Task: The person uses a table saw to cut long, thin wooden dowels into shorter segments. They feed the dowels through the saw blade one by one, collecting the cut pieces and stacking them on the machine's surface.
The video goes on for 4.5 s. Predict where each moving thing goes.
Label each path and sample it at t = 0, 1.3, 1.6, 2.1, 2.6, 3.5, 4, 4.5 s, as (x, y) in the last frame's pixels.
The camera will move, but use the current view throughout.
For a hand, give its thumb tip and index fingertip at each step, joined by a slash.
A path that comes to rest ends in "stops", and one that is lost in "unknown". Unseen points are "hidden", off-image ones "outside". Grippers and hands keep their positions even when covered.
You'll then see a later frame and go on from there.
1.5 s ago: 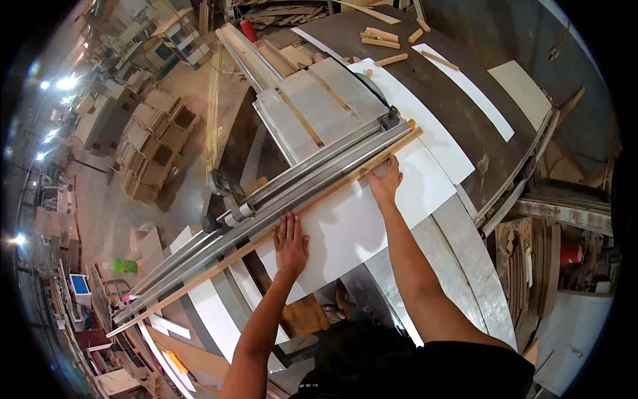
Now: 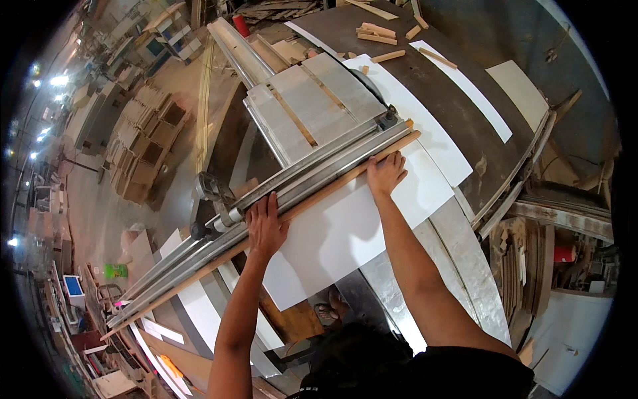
long wooden dowel: (279, 219) (285, 215) (283, 218) (286, 215) (286, 213) (285, 211) (271, 213) (255, 218)
sliding saw table with metal fence: (289, 195) (298, 190) (296, 194) (297, 190) (297, 185) (298, 182) (286, 179) (267, 176)
left hand: (287, 221)/(272, 194) (286, 217)/(267, 195) (284, 222)/(265, 198) (288, 220)/(267, 195) (287, 218)/(267, 193) (285, 216)/(267, 193) (285, 207)/(267, 188) (280, 204)/(261, 184)
right hand: (371, 160)/(393, 152) (368, 156)/(386, 149) (366, 161)/(384, 154) (367, 160)/(384, 154) (368, 158)/(384, 153) (366, 157)/(382, 151) (363, 152)/(378, 147) (357, 148)/(373, 141)

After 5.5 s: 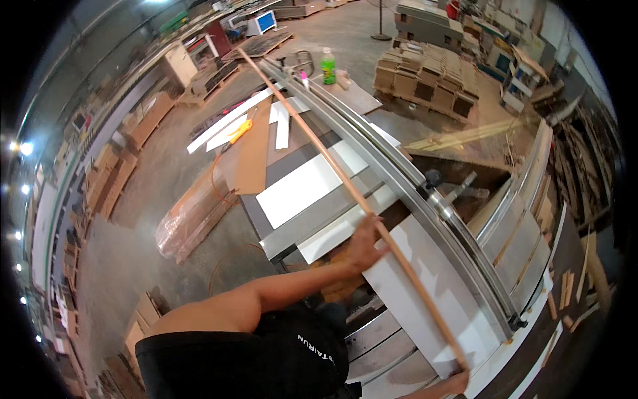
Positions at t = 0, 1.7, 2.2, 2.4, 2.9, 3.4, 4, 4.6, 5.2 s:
long wooden dowel: (344, 180) (355, 57) hidden hidden hidden (457, 376) (438, 370) (481, 343) (497, 349)
metal flip stop: (454, 195) (454, 195) (454, 195) (454, 195) (454, 195) (454, 195) (454, 195) (454, 195) (451, 220)
left hand: (389, 245)/(381, 221) outside/(240, 19) unknown
right hand: (464, 360)/(458, 362) (549, 345)/(551, 347) unknown

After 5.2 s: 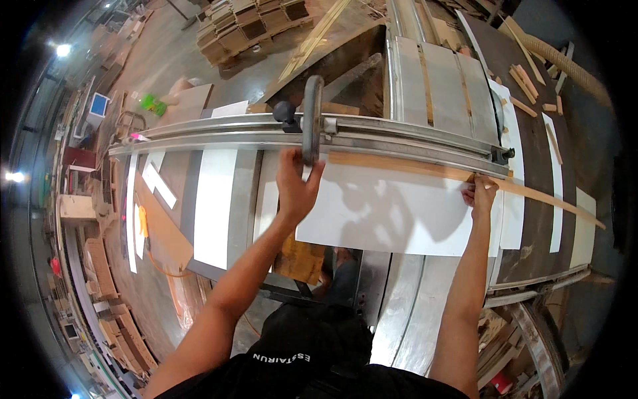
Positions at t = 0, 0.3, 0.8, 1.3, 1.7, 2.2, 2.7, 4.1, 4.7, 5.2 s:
sliding saw table with metal fence: (329, 138) (329, 138) (329, 138) (329, 138) (329, 138) (329, 138) (329, 138) (329, 138) (329, 138) (360, 140)
metal flip stop: (313, 120) (313, 152) stops
left hand: (320, 164)/(306, 154) (307, 193)/(302, 190) (410, 171)/(413, 120) (406, 174)/(418, 144) (402, 174)/(416, 145) (404, 177)/(414, 153) (402, 179)/(416, 147) (419, 178)/(417, 142) stops
right hand: (477, 173)/(485, 179) (471, 174)/(493, 185) (471, 174)/(493, 186) (481, 189)/(496, 184) (511, 195)/(516, 181) (512, 196)/(518, 184) (509, 199)/(513, 188) (517, 198)/(522, 190) (513, 197)/(519, 188) (480, 183)/(478, 187)

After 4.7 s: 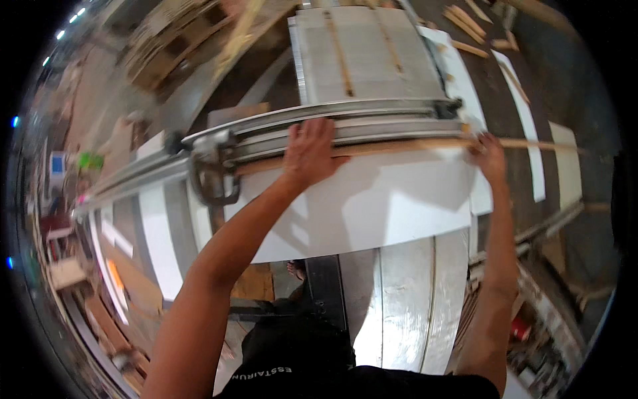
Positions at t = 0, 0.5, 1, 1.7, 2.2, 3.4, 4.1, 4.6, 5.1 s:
long wooden dowel: (439, 144) (444, 143) (447, 143) (443, 142) (445, 141) (448, 141) (445, 140) (524, 147) (524, 149)
sliding saw table with metal fence: (269, 138) (279, 135) (292, 132) (299, 131) (307, 128) (314, 128) stops
left hand: (347, 160)/(330, 123) (345, 160)/(331, 121) (418, 149)/(415, 116) (417, 153)/(409, 114) (415, 153)/(409, 113) stops
right hand: (475, 148)/(480, 136) (430, 142)/(429, 148) (430, 151)/(432, 154) (507, 145)/(508, 136) (507, 144)/(507, 133) (507, 145)/(507, 133) (507, 145)/(507, 134) (506, 149)/(507, 139) (508, 153)/(509, 142)

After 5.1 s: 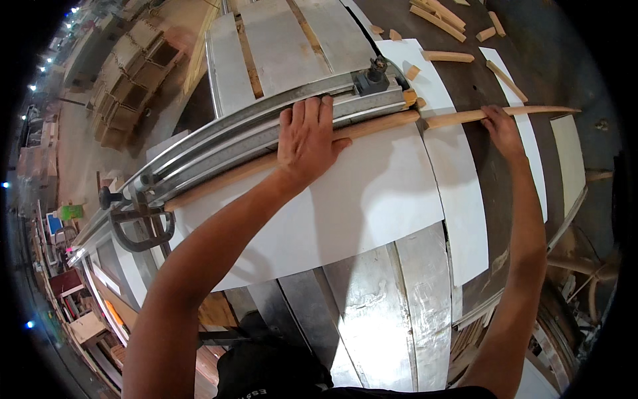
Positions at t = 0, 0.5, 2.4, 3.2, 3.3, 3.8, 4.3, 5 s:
long wooden dowel: (503, 112) (506, 128) (353, 182) (338, 160) (329, 159) (331, 160) (350, 149) (378, 127)
short wooden dowel segment: (287, 156) (287, 158) (189, 295) (172, 303) (171, 305) (160, 300) (135, 302) (135, 302)
sliding saw table with metal fence: (229, 148) (232, 150) (169, 183) (169, 183) (169, 183) (169, 183) (169, 183) (198, 171)
left hand: (348, 144)/(328, 100) (346, 145)/(329, 100) (189, 304)/(185, 290) (263, 276)/(253, 256) (256, 306)/(251, 290) (194, 302)/(193, 291) (250, 204)/(221, 158) (258, 183)/(236, 139)
right hand: (485, 121)/(484, 107) (495, 146)/(497, 125) (295, 208)/(303, 185) (275, 185)/(280, 166) (278, 182)/(281, 164) (283, 173)/(292, 156) (267, 182)/(275, 159) (365, 141)/(378, 126)

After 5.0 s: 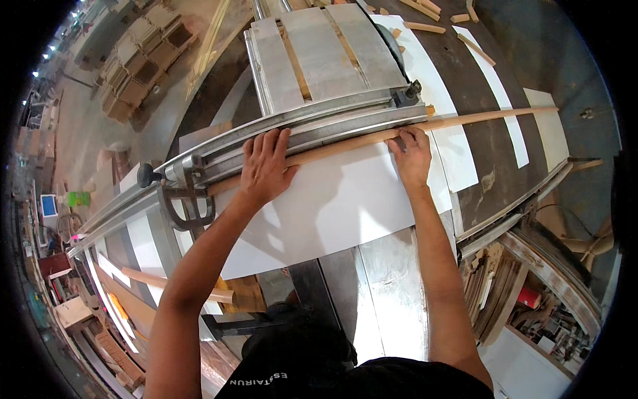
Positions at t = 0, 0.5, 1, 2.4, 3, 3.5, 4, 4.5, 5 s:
sliding saw table with metal fence: (244, 155) (219, 157) (213, 164) (264, 142) stops
left hand: (302, 169)/(289, 129) (345, 157)/(328, 121) (343, 156)/(328, 121) (359, 150)/(343, 111) stops
right hand: (390, 142)/(400, 131) (471, 127)/(471, 112) (474, 124)/(474, 114) (465, 124)/(464, 110) (464, 124)/(464, 110) stops

